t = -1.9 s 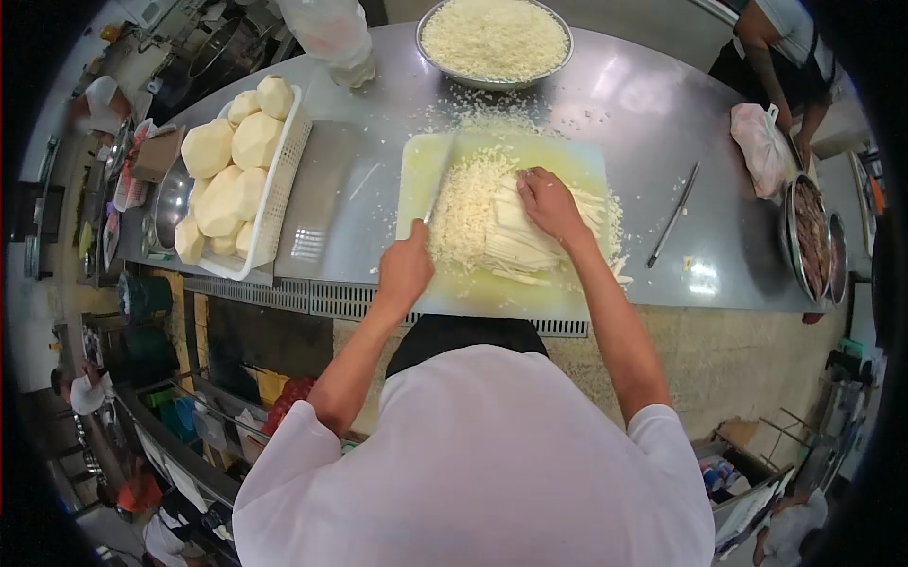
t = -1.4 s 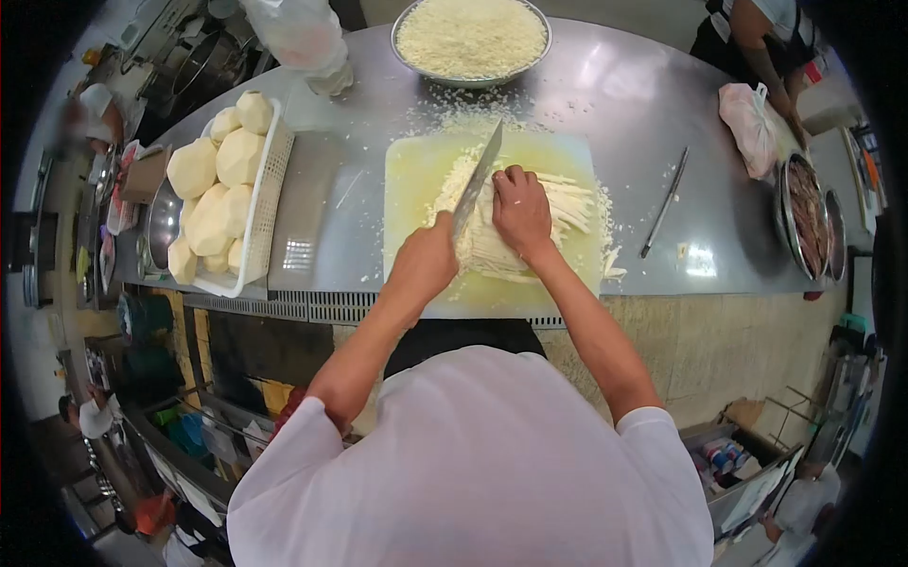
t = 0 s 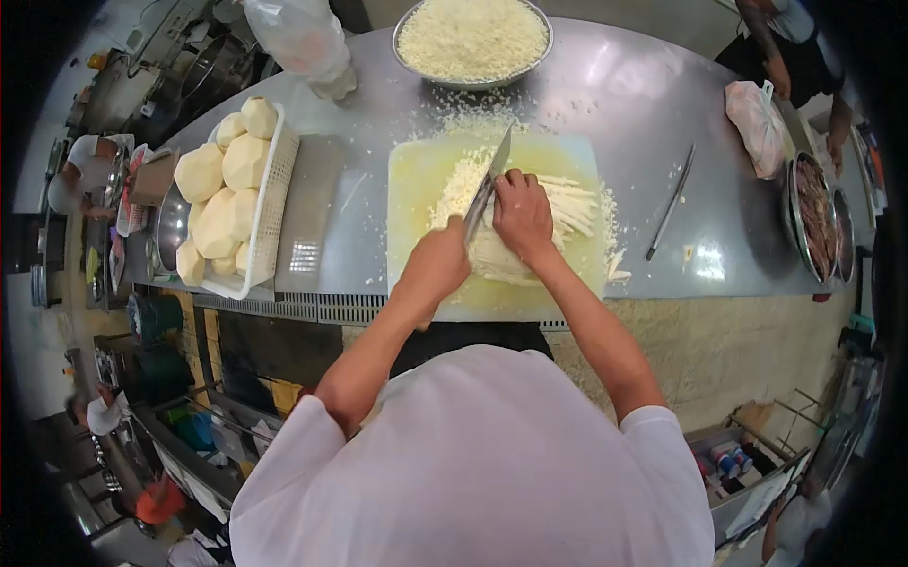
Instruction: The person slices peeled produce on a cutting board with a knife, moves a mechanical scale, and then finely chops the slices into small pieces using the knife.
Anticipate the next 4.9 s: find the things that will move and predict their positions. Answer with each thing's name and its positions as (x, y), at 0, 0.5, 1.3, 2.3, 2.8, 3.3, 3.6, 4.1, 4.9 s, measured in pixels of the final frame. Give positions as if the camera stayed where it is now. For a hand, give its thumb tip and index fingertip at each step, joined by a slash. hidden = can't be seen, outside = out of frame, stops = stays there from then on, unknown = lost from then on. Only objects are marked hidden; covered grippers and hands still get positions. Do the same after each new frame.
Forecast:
steel cleaver with wooden handle: (487, 189) (470, 192) (481, 209) (473, 225) (467, 192) (445, 193) (432, 192) (389, 185) (496, 186)
pile of diced pale vegetable: (457, 193) (457, 193) (457, 193) (457, 193) (457, 193) (483, 199) (466, 206) stops
left hand: (456, 253)/(454, 237) (445, 257)/(441, 246) (469, 277)/(459, 269) (480, 285)/(470, 279) (465, 259)/(456, 252) (447, 253)/(436, 243) (426, 253)/(417, 244) (381, 245)/(377, 227) (465, 257)/(462, 240)
right hand: (501, 195)/(501, 184) (501, 196)/(501, 188) (494, 221)/(488, 209) (495, 223)/(489, 209) (496, 222)/(492, 211) (498, 283)/(492, 254) (517, 278)/(506, 248) (511, 184)/(513, 178) (509, 201)/(507, 189)

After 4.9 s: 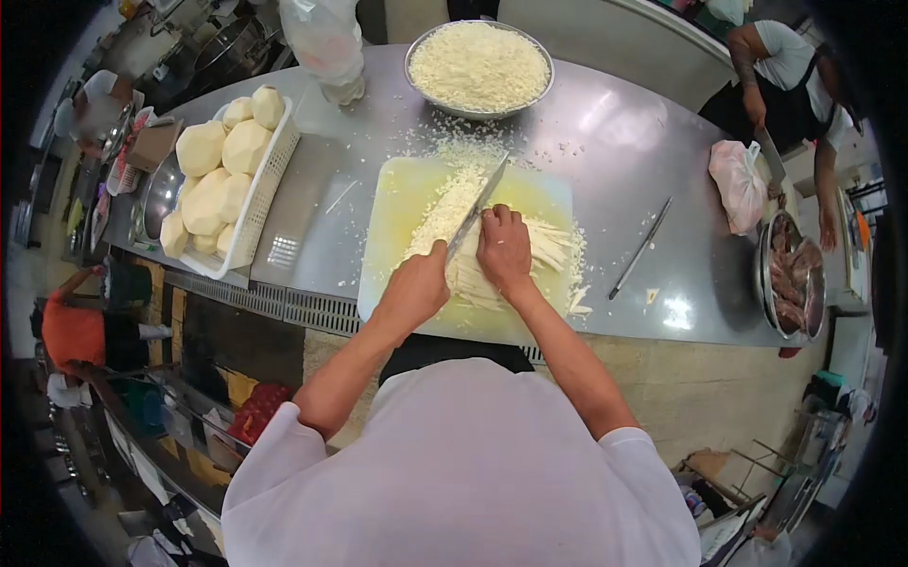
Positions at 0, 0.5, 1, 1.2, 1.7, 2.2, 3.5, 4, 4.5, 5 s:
steel cleaver with wooden handle: (475, 210) (494, 198) (477, 215) (481, 214) (477, 212) (461, 240) (469, 218) (446, 203) (434, 198) (428, 199)
pile of diced pale vegetable: (447, 215) (447, 215) (447, 215) (447, 215) (447, 215) (447, 215) (447, 215) (469, 214) (459, 221) (458, 220)
left hand: (437, 271)/(436, 256) (454, 262)/(454, 245) (443, 279)/(442, 258) (447, 287)/(444, 269) (448, 275)/(445, 258) (438, 307)/(436, 291) (454, 277)/(445, 266) (436, 268)/(428, 257) (423, 255)/(415, 241) (423, 254)/(414, 239)
right hand: (486, 226)/(485, 215) (486, 228)/(486, 217) (486, 231)/(486, 218) (486, 231)/(486, 217) (485, 230)/(486, 218) (476, 252)/(473, 242) (482, 255)/(478, 243) (483, 316)/(481, 308) (504, 208)/(506, 194) (496, 191)/(495, 180)

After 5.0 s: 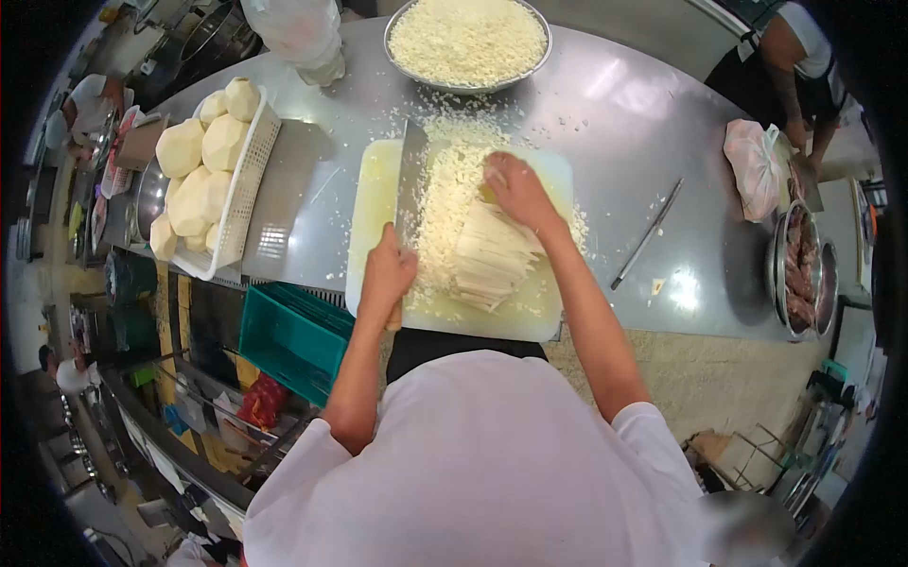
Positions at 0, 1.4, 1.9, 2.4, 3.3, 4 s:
steel cleaver with wooden handle: (410, 187) (425, 192) (462, 204) (476, 210) (475, 214) (467, 213)
pile of diced pale vegetable: (445, 208) (427, 231) stops
left hand: (407, 248)/(397, 231) (385, 249)/(389, 231) (421, 263)/(418, 258) (431, 267)/(428, 266) (444, 286)/(437, 286) (444, 279)/(440, 279)
right hand: (485, 176)/(485, 163) (485, 213)/(485, 210) (485, 220)/(486, 213) (484, 222)/(485, 212) (488, 228)/(485, 214) (488, 230)/(484, 218)

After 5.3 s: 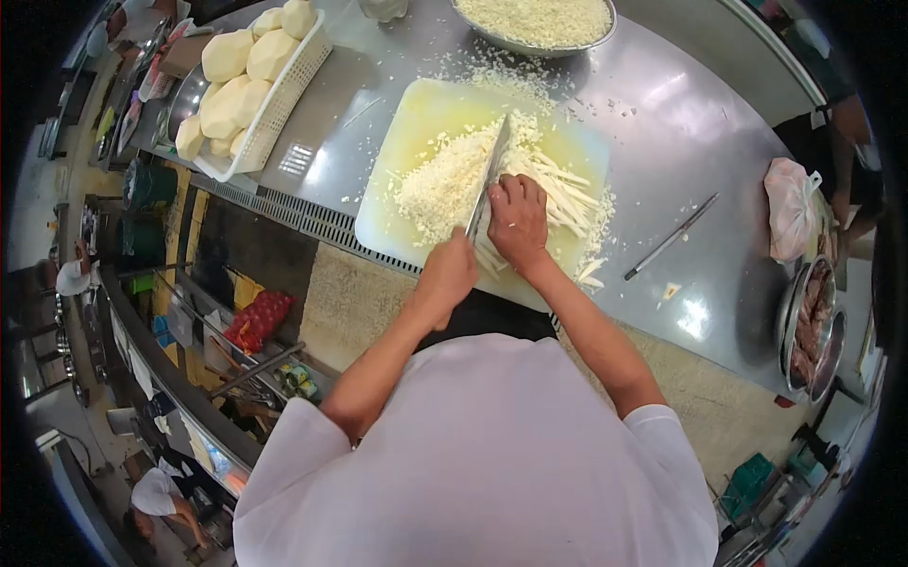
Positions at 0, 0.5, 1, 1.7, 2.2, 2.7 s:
steel cleaver with wooden handle: (487, 180) (478, 173) (444, 160) (349, 198) (434, 139) (512, 166)
bunch of pale vegetable strips: (536, 213) (538, 206) (542, 207) (524, 210) (517, 221) (531, 225)
pile of diced pale vegetable: (445, 180) (445, 180) (471, 179) (452, 178) (460, 182) (467, 162)
left hand: (466, 249)/(457, 251) (461, 234)/(450, 235) (424, 221)/(419, 219) (351, 240)/(355, 236) (410, 212)/(405, 212) (456, 220)/(457, 212)
right hand: (496, 202)/(492, 189) (499, 203)/(495, 190) (490, 258)/(495, 232) (519, 149)/(524, 143) (523, 179)/(527, 169) (516, 187)/(518, 173)

